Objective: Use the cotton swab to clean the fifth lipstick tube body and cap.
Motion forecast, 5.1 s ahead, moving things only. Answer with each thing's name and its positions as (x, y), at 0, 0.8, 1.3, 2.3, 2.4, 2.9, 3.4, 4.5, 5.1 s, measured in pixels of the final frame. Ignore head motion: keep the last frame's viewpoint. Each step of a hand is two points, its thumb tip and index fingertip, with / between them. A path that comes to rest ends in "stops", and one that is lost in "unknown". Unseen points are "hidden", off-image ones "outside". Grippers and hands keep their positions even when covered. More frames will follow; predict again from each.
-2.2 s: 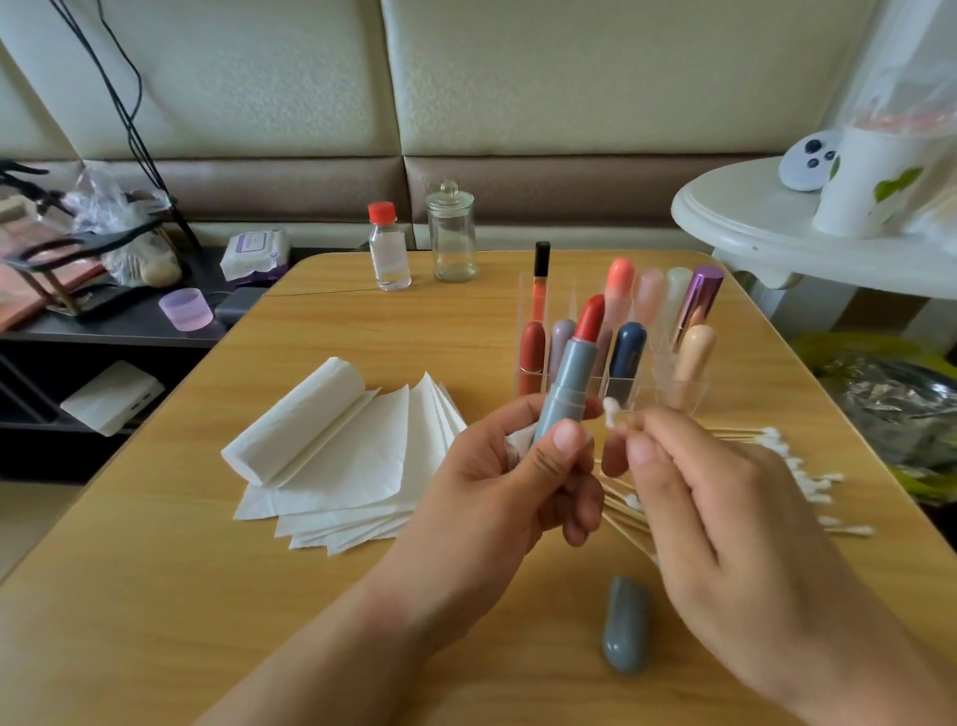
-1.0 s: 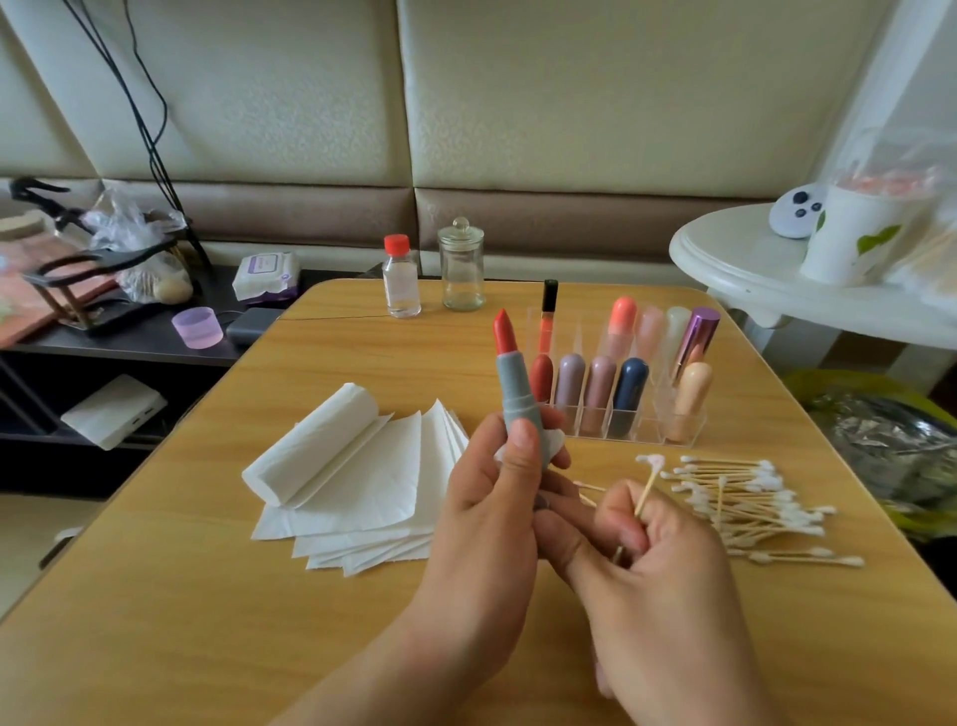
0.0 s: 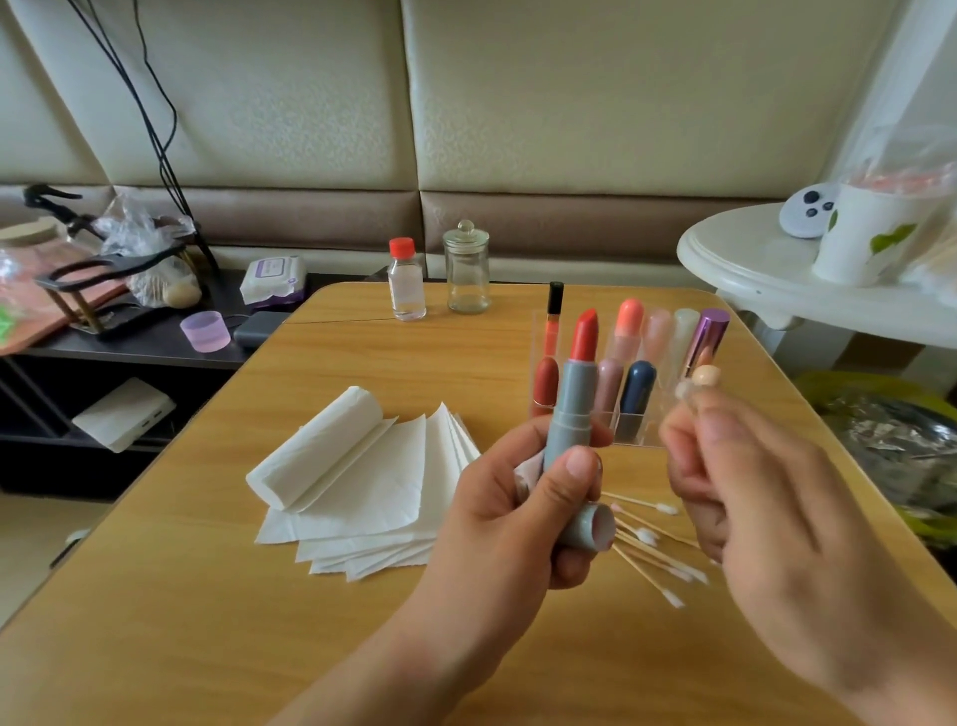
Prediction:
red lipstick in gray tube: (574, 398) (582, 416) (600, 435) (592, 431) (600, 435) (616, 445) (588, 412) (602, 413) (603, 421)
gray lipstick cap: (588, 525) (548, 523) (537, 528) (536, 528) (534, 533) (541, 543) (563, 529) (596, 543) (572, 528)
wooden cotton swab: (688, 398) (656, 484) (643, 477) (652, 487) (642, 482) (656, 493) (646, 488) (678, 482) (667, 482)
small crumpled white tissue: (531, 470) (515, 486) (530, 500) (524, 498) (527, 504) (541, 516) (514, 484) (613, 489) (530, 484)
left hand: (595, 451)/(616, 444) (602, 465)/(609, 443) (606, 477)/(609, 439) (599, 468)/(596, 438) (596, 470)/(593, 443) (596, 472)/(591, 434) (602, 462)/(614, 443) (602, 449)/(629, 503) (612, 466)/(622, 437)
right hand: (699, 408)/(679, 492) (639, 479)/(608, 479) (633, 476)/(624, 475) (643, 483)/(634, 499) (634, 480)/(629, 497) (646, 484)/(653, 530) (648, 486)/(644, 517) (667, 467)/(645, 471) (657, 471)/(649, 501)

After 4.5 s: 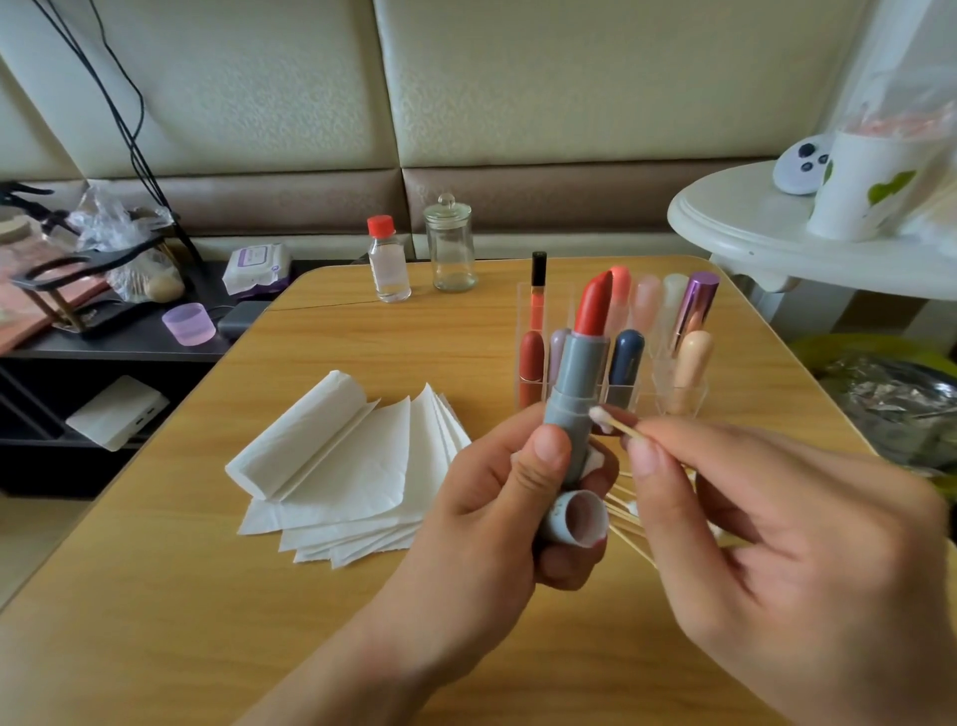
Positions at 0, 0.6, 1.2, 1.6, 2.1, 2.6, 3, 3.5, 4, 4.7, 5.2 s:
red lipstick in gray tube: (577, 382) (579, 391) (593, 398) (589, 395) (613, 421) (600, 400) (562, 374) (586, 385) (592, 399) (573, 405) (583, 410)
gray lipstick cap: (571, 518) (548, 504) (574, 522) (571, 528) (568, 527) (565, 526) (538, 504) (556, 521) (583, 528) (575, 534) (579, 539)
wooden cotton swab: (661, 451) (650, 452) (640, 453) (639, 451) (624, 446) (644, 444) (653, 444) (665, 438) (642, 455) (611, 469) (613, 461)
small crumpled white tissue: (591, 461) (505, 461) (516, 470) (511, 470) (511, 463) (512, 457) (556, 448) (576, 467) (519, 468) (510, 457) (521, 459)
left hand: (575, 420)/(609, 475) (589, 437)/(600, 407) (589, 442)/(621, 418) (589, 448)/(624, 428) (581, 444)/(573, 401) (573, 433)/(596, 461) (533, 399)/(592, 441) (570, 417)/(631, 444) (601, 459)/(617, 439) (587, 456)/(565, 444) (583, 459)/(573, 434)
right hand: (648, 436)/(627, 441) (637, 441)/(633, 472) (632, 450)/(607, 443) (628, 453)/(594, 439) (603, 460)/(617, 531) (635, 445)/(608, 442) (642, 445)/(622, 405) (653, 439)/(627, 423) (638, 456)/(616, 420) (609, 470)/(590, 439) (609, 468)/(580, 461)

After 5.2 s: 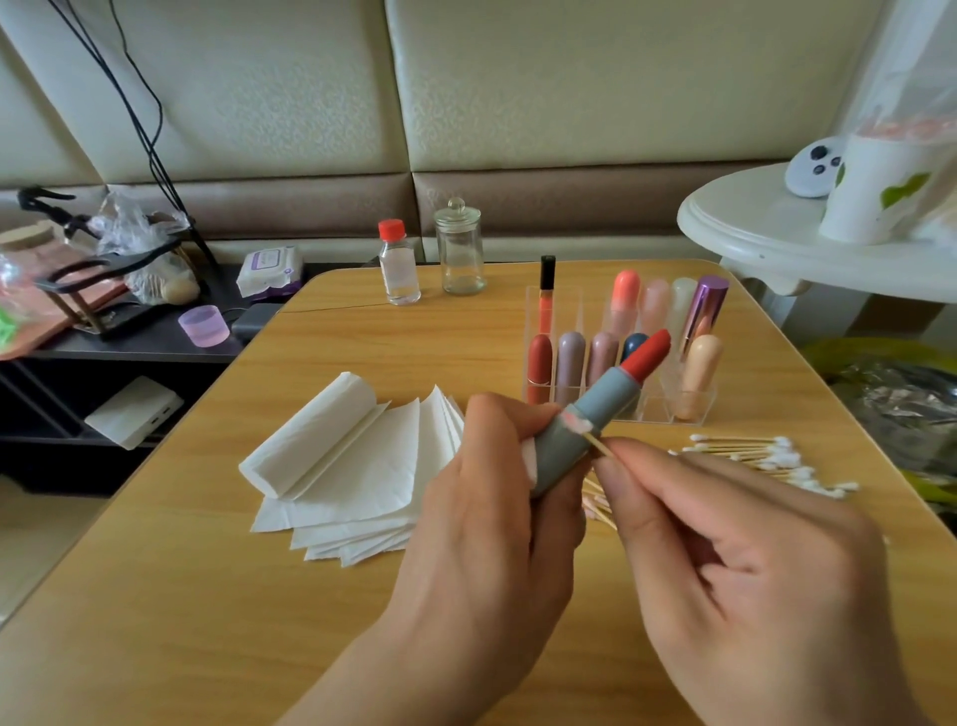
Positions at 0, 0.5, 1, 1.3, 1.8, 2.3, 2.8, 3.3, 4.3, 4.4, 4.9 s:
red lipstick in gray tube: (589, 413) (585, 399) (563, 397) (567, 405) (616, 409) (610, 436) (523, 380) (539, 390) (551, 392) (553, 393) (549, 402)
gray lipstick cap: (585, 541) (589, 547) (547, 565) (536, 579) (586, 578) (541, 523) (538, 486) (589, 465) (586, 459) (584, 460) (584, 475)
wooden cotton swab: (619, 464) (635, 454) (679, 436) (658, 453) (666, 448) (700, 457) (703, 425) (757, 423) (696, 466) (696, 465) (681, 496)
small crumpled white tissue: (528, 461) (523, 448) (580, 504) (580, 519) (597, 511) (567, 474) (546, 446) (530, 445) (495, 444) stops
left hand: (590, 462)/(579, 437) (585, 441)/(590, 473) (525, 394)/(614, 496) (542, 397)/(624, 496) (625, 446)/(620, 510) (631, 475)/(569, 481) (525, 396)/(550, 439) (551, 412)/(609, 436) (585, 441)/(586, 424) (571, 433)/(577, 420) (564, 448)/(581, 434)
right hand: (615, 471)/(587, 464) (635, 449)/(600, 403) (673, 446)/(637, 428) (662, 453)/(621, 435) (664, 435)/(642, 451) (665, 444)/(657, 480) (653, 467)/(670, 469) (554, 536)/(695, 484) (649, 449)/(630, 484) (654, 449)/(629, 480) (647, 501)/(648, 547)

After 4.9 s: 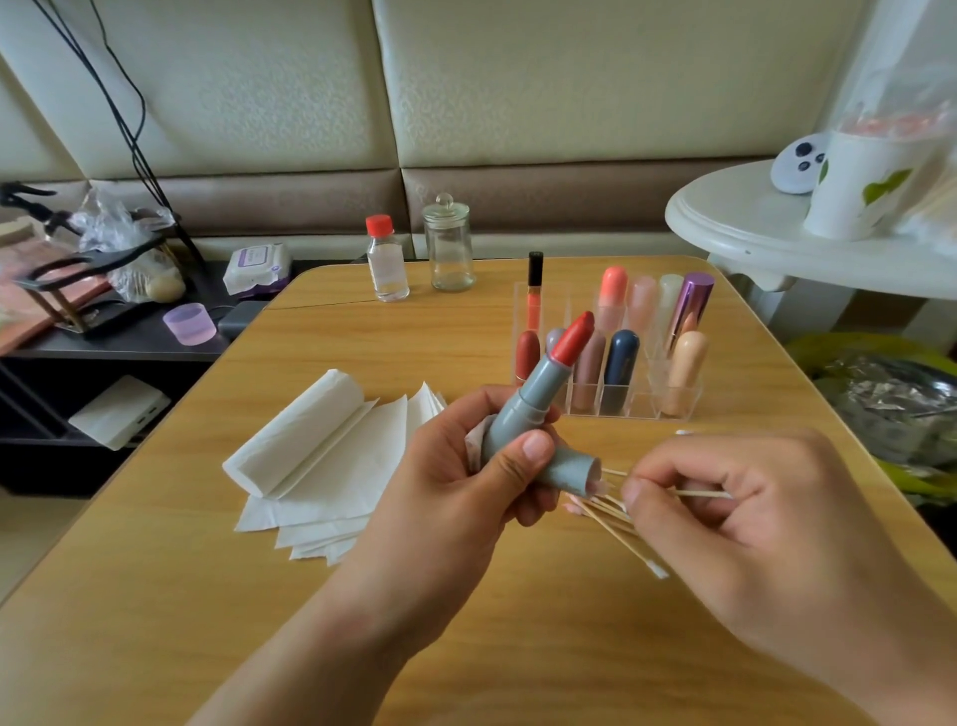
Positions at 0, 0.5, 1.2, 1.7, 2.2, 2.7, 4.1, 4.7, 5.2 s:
red lipstick in gray tube: (534, 397) (529, 391) (522, 386) (518, 382) (537, 397) (518, 385) (519, 391) (522, 397) (529, 411)
gray lipstick cap: (568, 470) (563, 466) (550, 453) (539, 448) (548, 466) (556, 451) (557, 466) (557, 473) (560, 482)
wooden cotton swab: (664, 489) (659, 477) (648, 483) (638, 497) (647, 480) (634, 495) (628, 480) (614, 467) (608, 484)
small crumpled white tissue: (477, 443) (474, 443) (486, 449) (486, 446) (491, 449) (496, 453) (471, 439) (474, 449) (483, 458)
left hand: (548, 443)/(565, 429) (549, 430)/(560, 424) (536, 429)/(579, 425) (540, 428)/(578, 413) (569, 445)/(591, 426) (552, 434)/(588, 422) (534, 434)/(558, 432) (537, 443)/(556, 441) (545, 448)/(561, 449)
right hand: (629, 495)/(632, 541) (618, 467)/(607, 504) (604, 473)/(573, 499) (585, 475)/(569, 505) (612, 455)/(598, 494) (593, 471)/(574, 527) (641, 479)/(619, 509) (619, 473)/(601, 476) (615, 475)/(614, 493)

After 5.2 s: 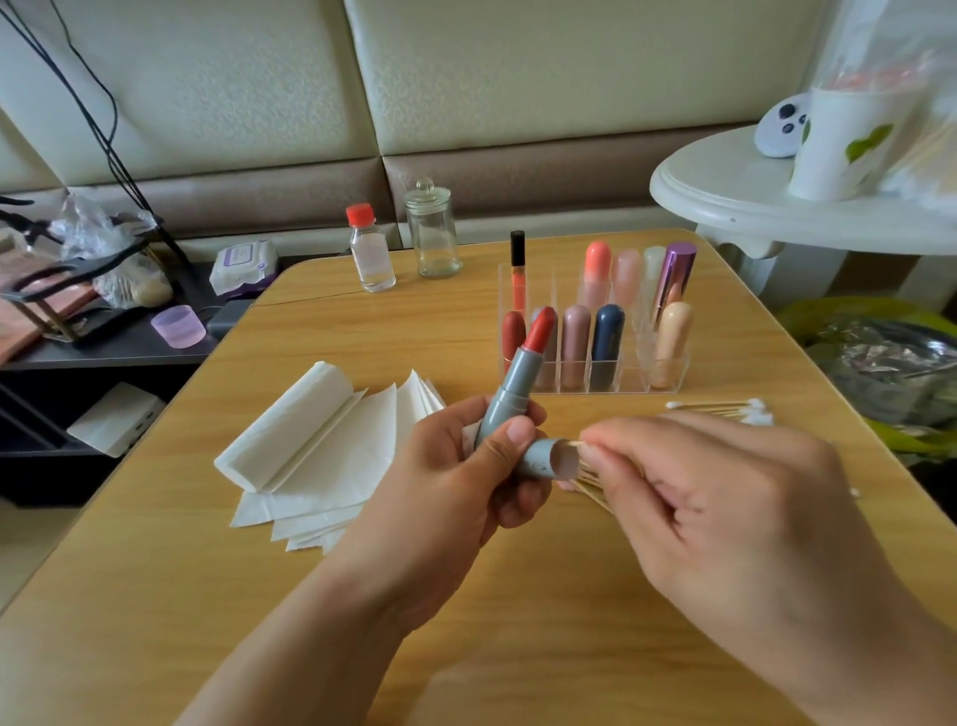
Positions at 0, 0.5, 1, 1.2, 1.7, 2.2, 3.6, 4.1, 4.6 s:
gray lipstick cap: (547, 458) (533, 457) (525, 446) (533, 447) (527, 454) (532, 468) hidden hidden hidden
wooden cotton swab: (594, 457) (566, 474) (559, 489) (575, 450) (569, 454) (594, 493) hidden hidden hidden
left hand: (530, 425)/(547, 425) (524, 425)/(538, 427) (513, 416)/(538, 414) (522, 423)/(548, 421) (518, 420)/(533, 426) (519, 429)/(533, 434) unknown
right hand: (600, 448)/(601, 466) (593, 466)/(604, 495) (549, 485)/(543, 478) (579, 449)/(555, 441) (614, 443)/(617, 474) (582, 477)/(578, 501) unknown

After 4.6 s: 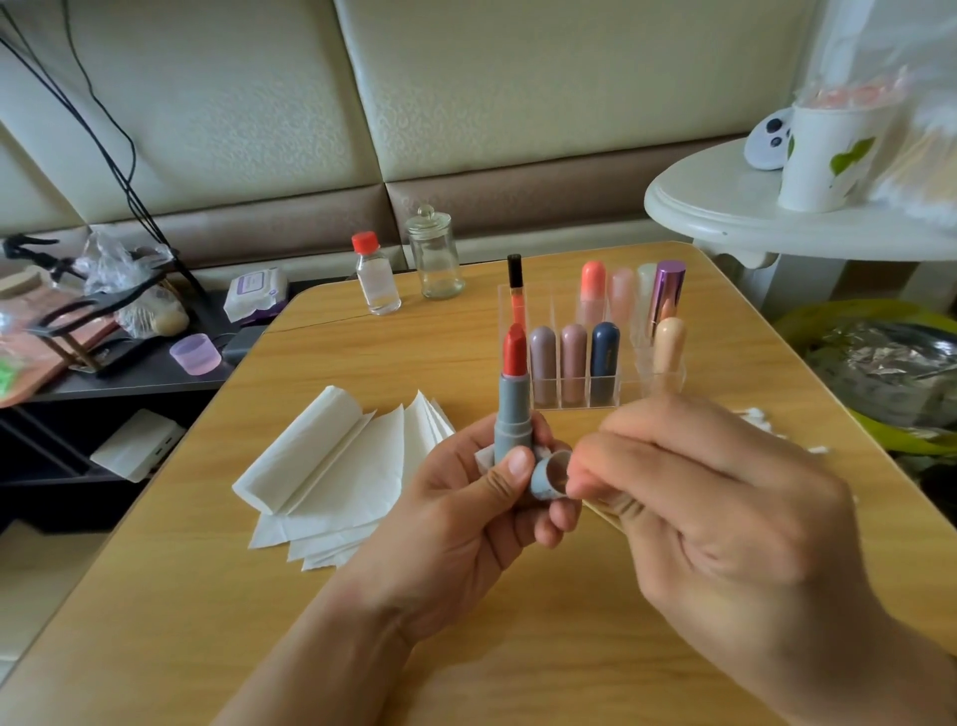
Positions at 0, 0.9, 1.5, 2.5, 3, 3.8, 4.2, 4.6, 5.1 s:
red lipstick in gray tube: hidden (492, 390) (441, 379) (510, 422) (506, 431) (472, 422) (471, 421) (484, 430) (485, 432)
gray lipstick cap: hidden (546, 454) (496, 413) (583, 440) (550, 438) (508, 412) (509, 412) (528, 434) (530, 432)
wooden cotton swab: hidden (605, 455) (624, 409) hidden hidden hidden hidden hidden hidden
wooden cotton swab: hidden hidden hidden hidden hidden hidden (748, 385) (647, 412) (546, 384)
small crumpled white tissue: hidden (468, 440) (425, 425) (544, 470) (488, 463) (458, 446) (456, 446) (467, 454) (468, 455)

